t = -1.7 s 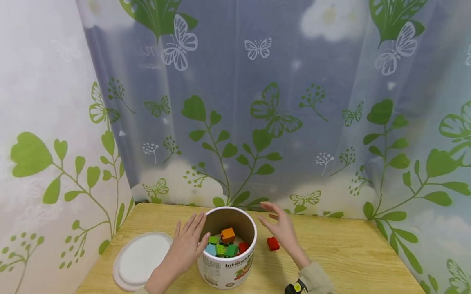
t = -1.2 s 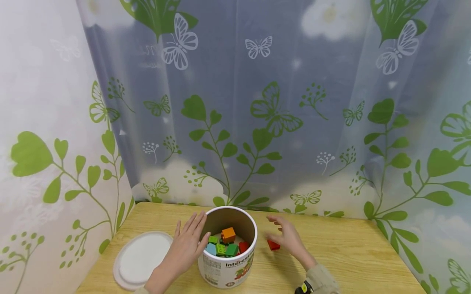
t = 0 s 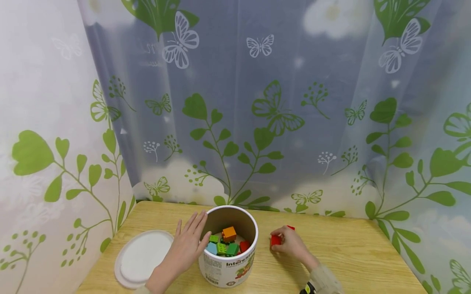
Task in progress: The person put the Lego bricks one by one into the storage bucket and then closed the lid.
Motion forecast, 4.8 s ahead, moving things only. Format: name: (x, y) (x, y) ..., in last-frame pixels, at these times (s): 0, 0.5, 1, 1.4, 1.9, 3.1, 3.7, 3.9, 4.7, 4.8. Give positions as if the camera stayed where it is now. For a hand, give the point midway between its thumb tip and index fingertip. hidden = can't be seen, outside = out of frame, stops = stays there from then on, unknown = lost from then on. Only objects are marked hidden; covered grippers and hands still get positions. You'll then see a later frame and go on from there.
red Lego brick: (275, 241) (276, 231) (275, 224) (268, 214) (244, 212) (229, 232) (222, 255) stops
right hand: (270, 237) (269, 227) (268, 219) (261, 211) (239, 210) (227, 230) (227, 216) (234, 211) (276, 202) (278, 203)

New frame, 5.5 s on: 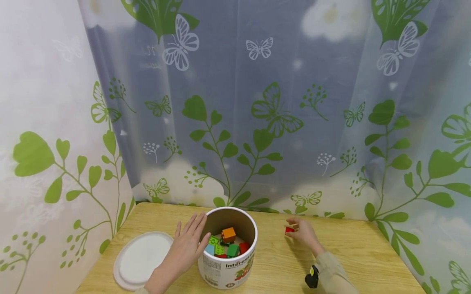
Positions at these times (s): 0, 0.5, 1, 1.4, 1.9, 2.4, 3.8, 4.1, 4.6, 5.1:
red Lego brick: (289, 231) (290, 231) (290, 222) (288, 215) (285, 207) (274, 203) (230, 226) (242, 245) stops
right hand: (284, 222) (286, 227) (286, 219) (284, 211) (281, 205) (271, 200) (229, 221) (228, 219) (230, 214) (229, 213)

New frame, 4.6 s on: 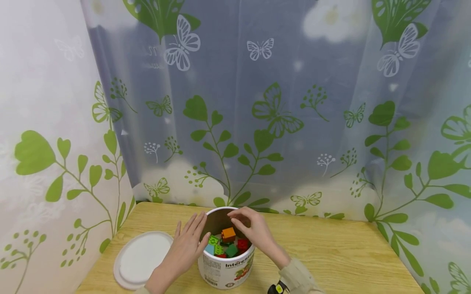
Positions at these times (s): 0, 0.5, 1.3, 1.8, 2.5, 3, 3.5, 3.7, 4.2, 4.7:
round white bucket lid: (144, 261) (144, 261) (144, 261) (144, 261) (145, 260) (145, 266) (136, 259) (135, 253) (139, 240) (171, 224)
right hand: (230, 214) (230, 213) (193, 226) (170, 253) (177, 269) (174, 262) (171, 249) (171, 242) (178, 227) (205, 213)

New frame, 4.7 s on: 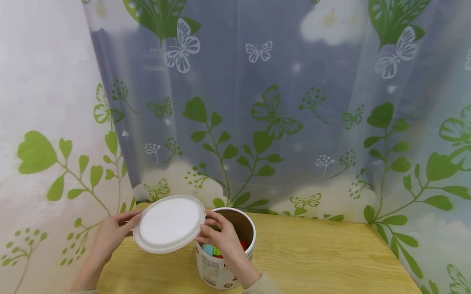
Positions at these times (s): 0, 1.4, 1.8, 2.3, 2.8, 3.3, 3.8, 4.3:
round white bucket lid: (169, 224) (232, 217) (232, 210) (232, 204) (231, 212) (227, 221) (225, 230) hidden
left hand: (148, 210) (204, 205) (203, 202) (203, 201) (203, 198) (202, 205) (201, 215) unknown
right hand: (204, 214) (263, 211) (264, 208) (265, 206) (262, 204) (256, 215) (253, 225) unknown

